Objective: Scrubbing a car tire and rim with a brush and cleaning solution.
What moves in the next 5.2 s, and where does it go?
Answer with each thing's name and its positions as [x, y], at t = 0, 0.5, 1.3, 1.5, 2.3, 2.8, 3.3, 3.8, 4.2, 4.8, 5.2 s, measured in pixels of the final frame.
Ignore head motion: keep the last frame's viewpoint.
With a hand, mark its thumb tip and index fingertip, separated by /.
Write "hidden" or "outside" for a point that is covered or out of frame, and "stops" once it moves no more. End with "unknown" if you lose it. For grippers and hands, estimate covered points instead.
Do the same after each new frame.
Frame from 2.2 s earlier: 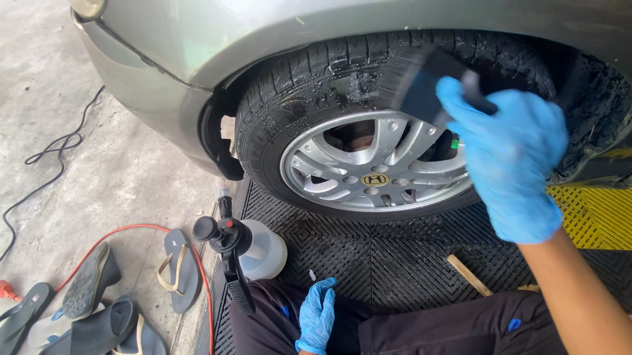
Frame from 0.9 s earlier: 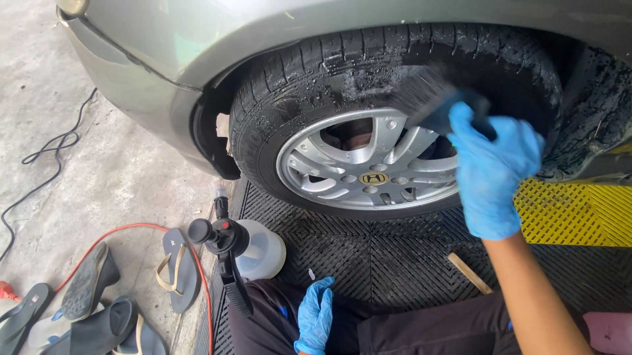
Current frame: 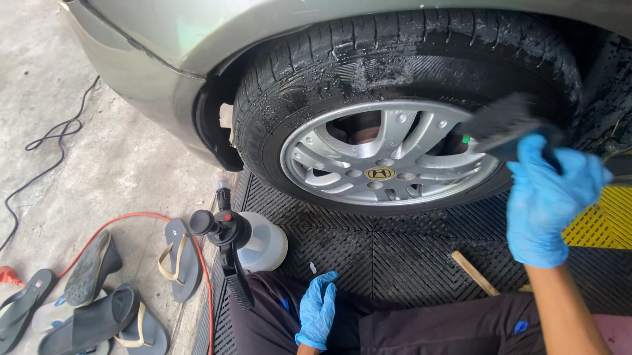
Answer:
black tire scrub brush: [510, 131] [518, 126] [378, 76] [468, 84] [480, 115] [484, 120] [471, 113] [449, 103] [367, 106] [381, 95] [467, 89]
left hand: [332, 286]/[331, 276] [332, 285]/[332, 275] [331, 286]/[331, 277] [330, 286]/[330, 277] [331, 285]/[331, 276] [330, 286]/[330, 277] [331, 286]/[331, 276] [289, 308]/[299, 299] [203, 289]/[222, 270] [239, 302]/[245, 290] [276, 339]/[283, 333]
right hand: [521, 162]/[522, 148] [516, 165]/[531, 146] [413, 108]/[421, 77] [477, 130]/[488, 97] [493, 153]/[506, 121] [485, 154]/[498, 126] [487, 151]/[494, 131] [466, 130]/[478, 124] [432, 128]/[415, 115] [422, 133]/[440, 127] [486, 131]/[488, 102]

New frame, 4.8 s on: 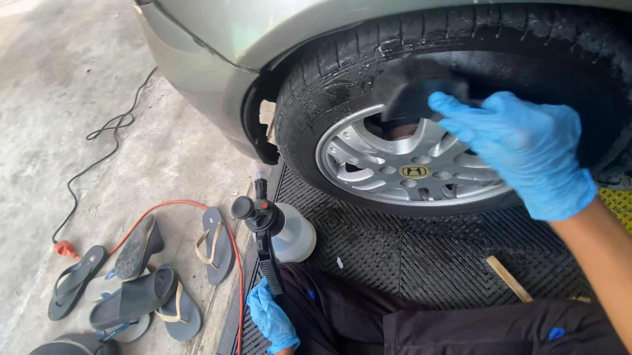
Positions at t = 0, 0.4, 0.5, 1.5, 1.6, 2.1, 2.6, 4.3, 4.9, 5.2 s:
black tire scrub brush: [418, 93] [507, 90] [460, 69] [541, 94] [502, 99] [521, 117] [481, 107] [491, 76] [513, 102] [423, 113]
left hand: [261, 289]/[266, 278] [293, 328]/[300, 324] [318, 318]/[324, 317] [340, 284]/[346, 290] [340, 284]/[347, 290] [341, 287]/[349, 292] [342, 283]/[349, 289] [342, 284]/[350, 288] [342, 337]/[350, 339] unknown
right hand: [456, 132]/[476, 127] [524, 132]/[528, 104] [483, 114]/[480, 83] [482, 137]/[455, 114] [466, 147]/[444, 121] [529, 167]/[531, 137] [493, 153]/[489, 128] [478, 124]/[454, 95] [530, 154]/[508, 126] [481, 159]/[464, 126]

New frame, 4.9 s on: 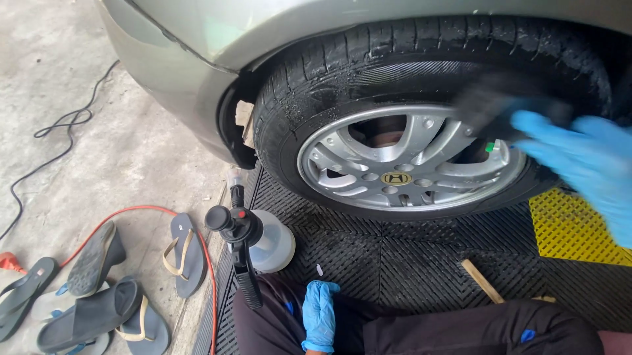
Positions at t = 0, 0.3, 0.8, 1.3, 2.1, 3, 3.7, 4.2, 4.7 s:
black tire scrub brush: [505, 110] [419, 119] [520, 127] [576, 125] [409, 92] [516, 131] [543, 135] [529, 139] [488, 131]
right hand: [520, 162]/[500, 133] [475, 167]/[459, 133] [463, 158]/[452, 134] [479, 151]/[466, 130] [434, 138]/[446, 111] [514, 167]/[531, 146] [529, 170]/[545, 154] [521, 170]/[541, 153] [490, 162]/[505, 144]

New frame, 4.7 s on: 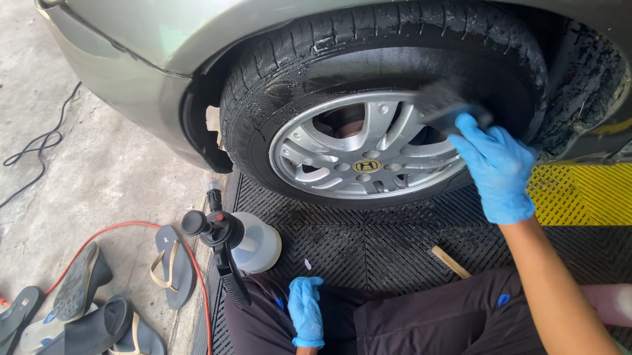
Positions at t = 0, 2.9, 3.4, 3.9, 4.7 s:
black tire scrub brush: [450, 109] [339, 63] [333, 89] [394, 69] [420, 80]
right hand: [455, 139]/[466, 120] [370, 103]/[364, 66] [372, 118]/[363, 79] [438, 98]/[432, 69] [397, 135]/[443, 99]

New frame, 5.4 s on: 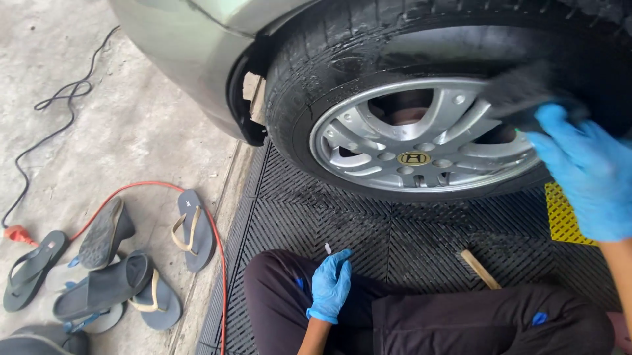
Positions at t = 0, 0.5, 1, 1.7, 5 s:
black tire scrub brush: [528, 101] [458, 69] [429, 61] [519, 76] [322, 80]
left hand: [347, 261]/[347, 250] [343, 256]/[342, 245] [342, 256]/[341, 245] [342, 256]/[341, 246] [308, 126]/[313, 129]
right hand: [531, 137]/[544, 107] [467, 112]/[489, 75] [444, 111]/[463, 69] [523, 112]/[538, 74] unknown

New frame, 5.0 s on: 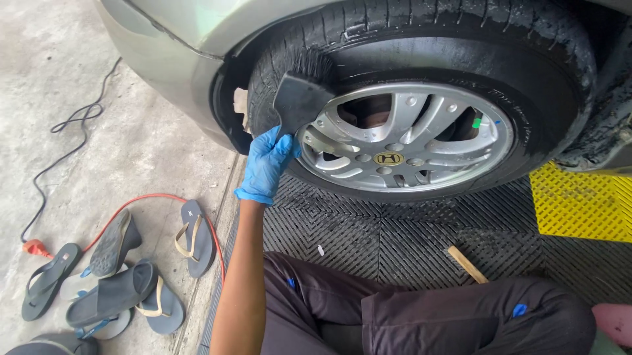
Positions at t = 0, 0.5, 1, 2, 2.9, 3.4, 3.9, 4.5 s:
black tire scrub brush: [302, 94] [293, 82] [317, 83] [482, 134] [538, 105] hidden hidden [352, 91]
pump sprayer with yellowish liquid and black nozzle: hidden hidden [421, 255] [370, 245] [376, 254] [298, 211] [313, 220] [315, 231]
left hand: [290, 137]/[297, 139] [285, 126]/[293, 138] [309, 132]/[316, 141] [441, 226]/[459, 213] [378, 271]/[391, 285] [289, 246]/[313, 258] [298, 242]/[319, 258] [311, 246]/[326, 258]

